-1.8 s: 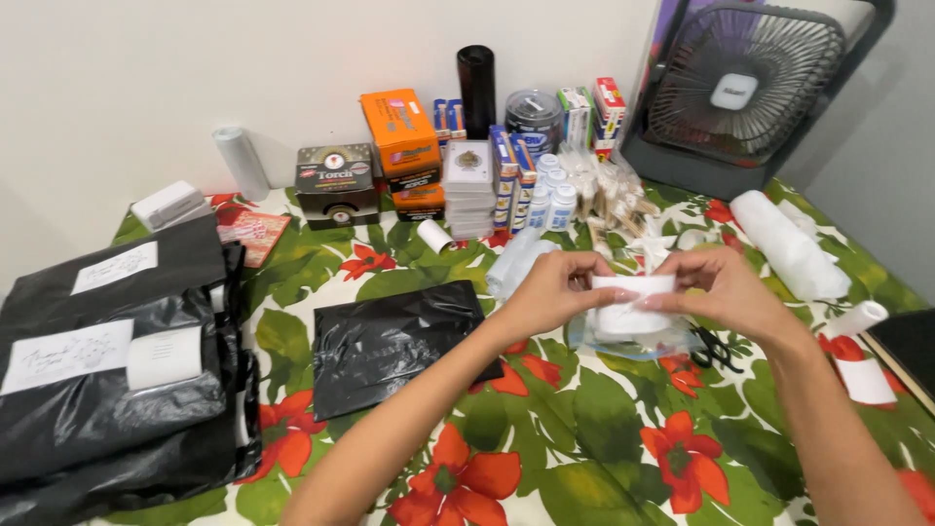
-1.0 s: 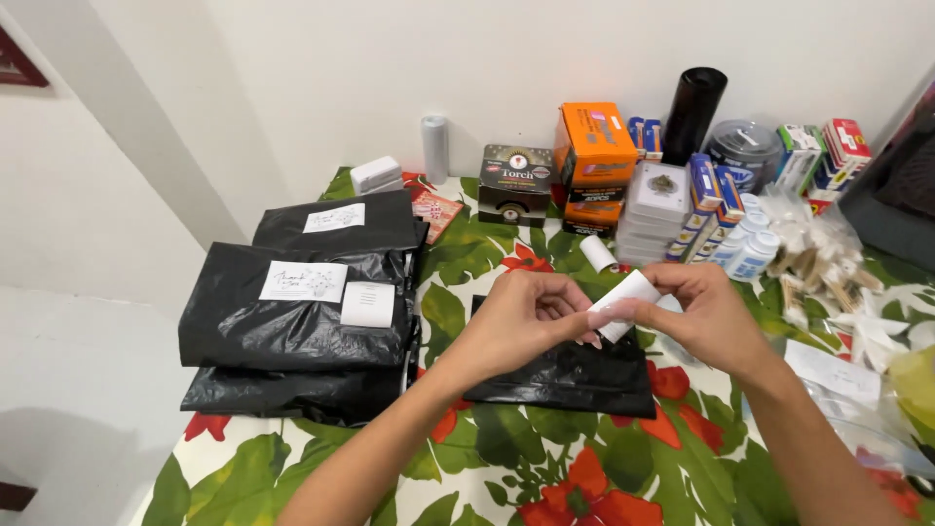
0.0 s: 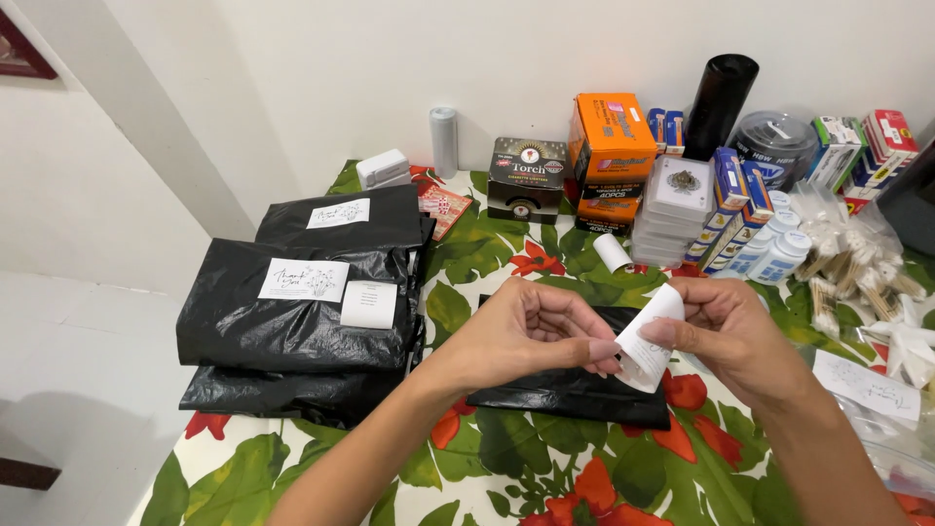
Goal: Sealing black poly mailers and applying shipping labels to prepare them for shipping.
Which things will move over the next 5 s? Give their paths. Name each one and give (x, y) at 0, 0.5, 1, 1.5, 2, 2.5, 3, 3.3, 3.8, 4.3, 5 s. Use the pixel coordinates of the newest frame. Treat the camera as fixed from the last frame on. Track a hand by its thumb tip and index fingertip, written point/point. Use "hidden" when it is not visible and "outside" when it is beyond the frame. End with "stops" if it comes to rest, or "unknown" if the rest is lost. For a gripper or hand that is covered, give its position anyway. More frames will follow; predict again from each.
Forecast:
white thank-you sticker label: (649, 339) (650, 345) (649, 338) (613, 369) (603, 350) (597, 362) (597, 361) (596, 355) (592, 352) (581, 341) (584, 342)
left hand: (609, 351)/(616, 352) (609, 357)/(621, 355) (605, 349)/(615, 350) (613, 341)/(618, 345) (609, 334)/(615, 342) (610, 336)/(608, 357) (596, 346)/(607, 354) (599, 345)/(605, 348) (598, 338)/(603, 342) (596, 333)/(603, 336) (596, 330)/(601, 334)
right hand: (648, 333)/(637, 321) (647, 338)/(639, 332) (646, 332)/(637, 326) (627, 323)/(621, 268) (629, 350)/(618, 337) (636, 363)/(619, 348) (626, 354)/(622, 351) (628, 345)/(619, 339) (626, 340)/(608, 327) stops

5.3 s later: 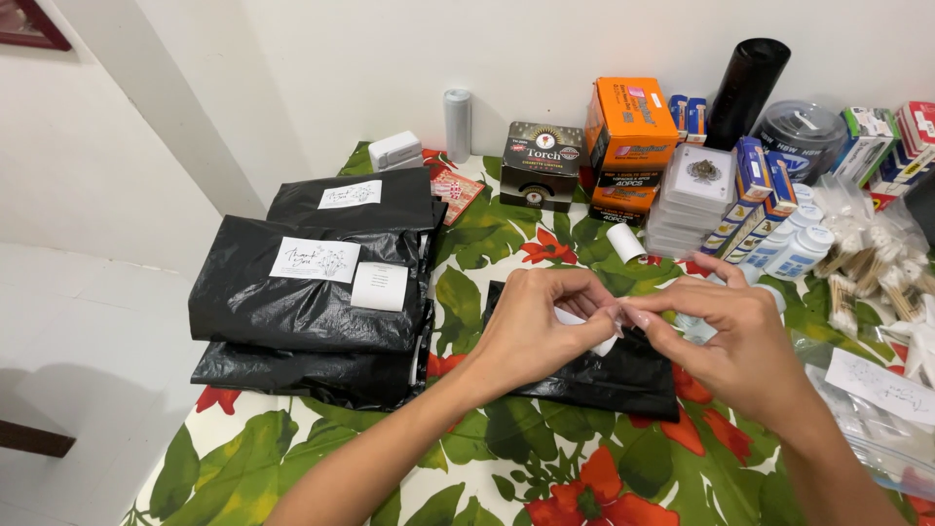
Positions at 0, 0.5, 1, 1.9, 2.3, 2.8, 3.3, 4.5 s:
white thank-you sticker label: (596, 330) (603, 378) (592, 383) (577, 390) (653, 295) (674, 306) (675, 320) (671, 327)
left hand: (613, 315)/(614, 324) (634, 339)/(644, 345) (553, 442)/(553, 405) (593, 415)/(575, 362) (637, 296)/(634, 241) (650, 291)/(664, 285) (649, 316)/(651, 317) (649, 327)/(654, 328)
right hand: (640, 320)/(624, 309) (653, 323)/(606, 271) (663, 300)/(638, 271) (638, 325)/(606, 304) (669, 299)/(666, 287) (691, 287)/(697, 284) (683, 298)/(680, 293) (667, 307)/(663, 305)

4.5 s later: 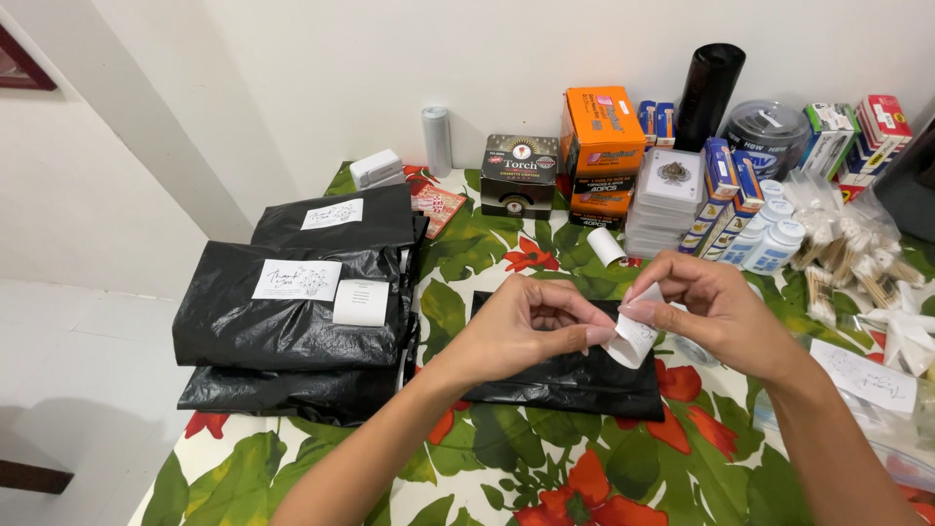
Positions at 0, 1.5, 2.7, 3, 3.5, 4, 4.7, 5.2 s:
white thank-you sticker label: (634, 330) (591, 359) (588, 306) (581, 304) (583, 325) (599, 306) (605, 302) (600, 320)
left hand: (608, 332)/(615, 332) (592, 341)/(597, 350) (592, 305)/(586, 317) (583, 295)/(578, 310) (590, 320)/(590, 321) (600, 309)/(595, 317) (593, 295)/(575, 328) (594, 312)/(577, 324)
right hand: (631, 311)/(629, 309) (624, 354)/(617, 347) (608, 313)/(602, 306) (610, 301)/(604, 291) (596, 294)/(604, 330) (622, 272)/(616, 312) (633, 299)/(606, 308) (608, 283)/(604, 309)

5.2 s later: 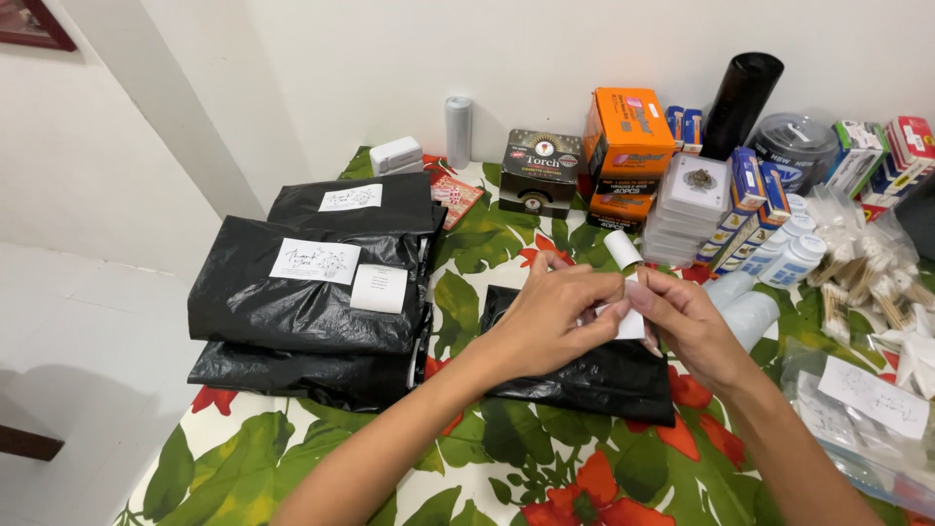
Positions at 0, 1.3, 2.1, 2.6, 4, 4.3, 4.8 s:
white thank-you sticker label: (624, 320) (618, 266) (797, 223) (834, 217) (817, 224) (761, 243) (695, 295)
small black poly mailer: (577, 368) (577, 368) (587, 354) (608, 334) (594, 330) (574, 313) (594, 327)
left hand: (620, 311)/(601, 322) (557, 244)/(563, 271) (566, 411)/(590, 342) (572, 337)/(598, 333) (531, 307)/(516, 297) (495, 250)/(490, 248) (688, 308)/(699, 256)
right hand: (633, 284)/(626, 309) (683, 257)/(672, 280) (858, 212)/(847, 218) (904, 211)/(890, 218) (880, 209)/(869, 215) (802, 224)/(814, 203) (701, 273)/(730, 211)

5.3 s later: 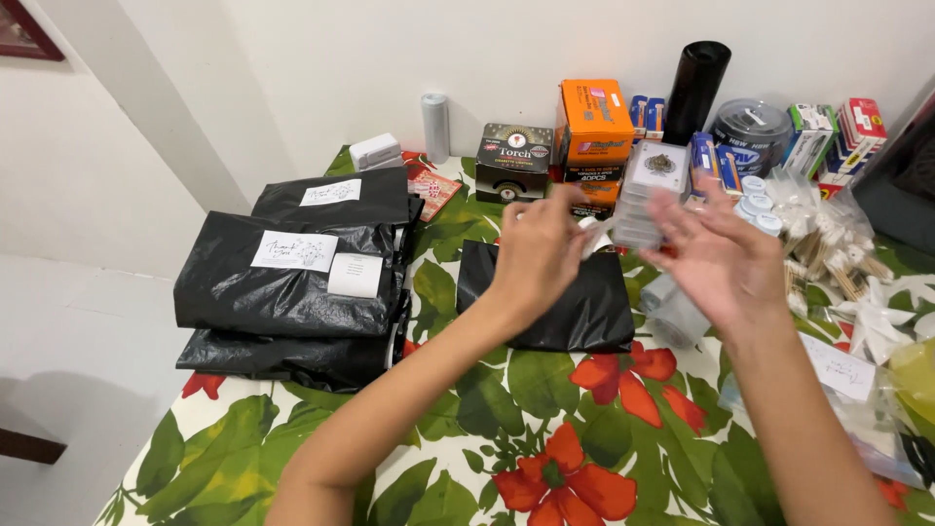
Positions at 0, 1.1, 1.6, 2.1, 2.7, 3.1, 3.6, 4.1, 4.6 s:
white thank-you sticker label: (593, 234) (576, 247) (564, 266) (564, 272) (576, 262) (568, 279) (582, 281) (552, 277) (538, 273)
small black poly mailer: (552, 301) (552, 301) (537, 305) (541, 306) (541, 298) (540, 300) stops
left hand: (590, 243)/(587, 207) (524, 280)/(491, 213) (486, 303)/(447, 261) (478, 280)/(468, 253) (536, 327)/(512, 264) (513, 303)/(499, 252) (453, 314)/(462, 288) (526, 271)/(521, 275) (514, 273)/(509, 266)
right hand: (690, 221)/(696, 170) (595, 253)/(598, 249) (584, 266)/(577, 259) (590, 270)/(574, 260) (602, 266)/(590, 256) (597, 279)/(582, 268) (603, 290)/(599, 278) (583, 269)/(566, 259) (575, 268)/(566, 269)

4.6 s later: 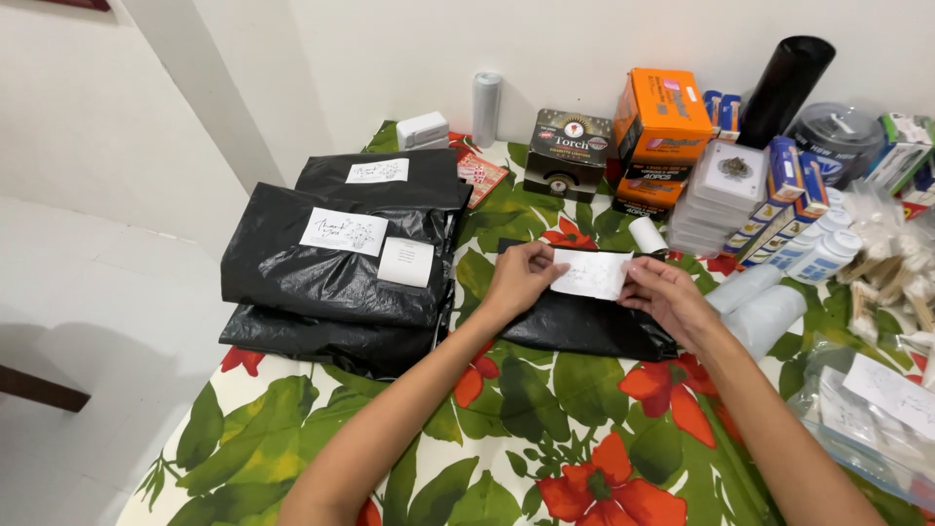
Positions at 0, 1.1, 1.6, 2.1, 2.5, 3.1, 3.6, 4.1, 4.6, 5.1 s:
white thank-you sticker label: (590, 273) (578, 286) (585, 284) (585, 284) (584, 285) (579, 291) stops
left hand: (564, 271)/(558, 263) (554, 280)/(539, 260) (621, 334)/(585, 271) (626, 340)/(576, 269) (621, 342)/(575, 271) (620, 342)/(580, 272) (625, 350)/(583, 282) (626, 343)/(576, 276) stops
right hand: (632, 272)/(620, 272) (598, 293)/(608, 297) (599, 290)/(607, 294) (626, 267)/(607, 283) (610, 274)/(600, 278) (610, 271)/(612, 290) (599, 277)/(616, 297) (616, 282)/(623, 296) (627, 287)/(633, 298) (647, 294)/(653, 303)

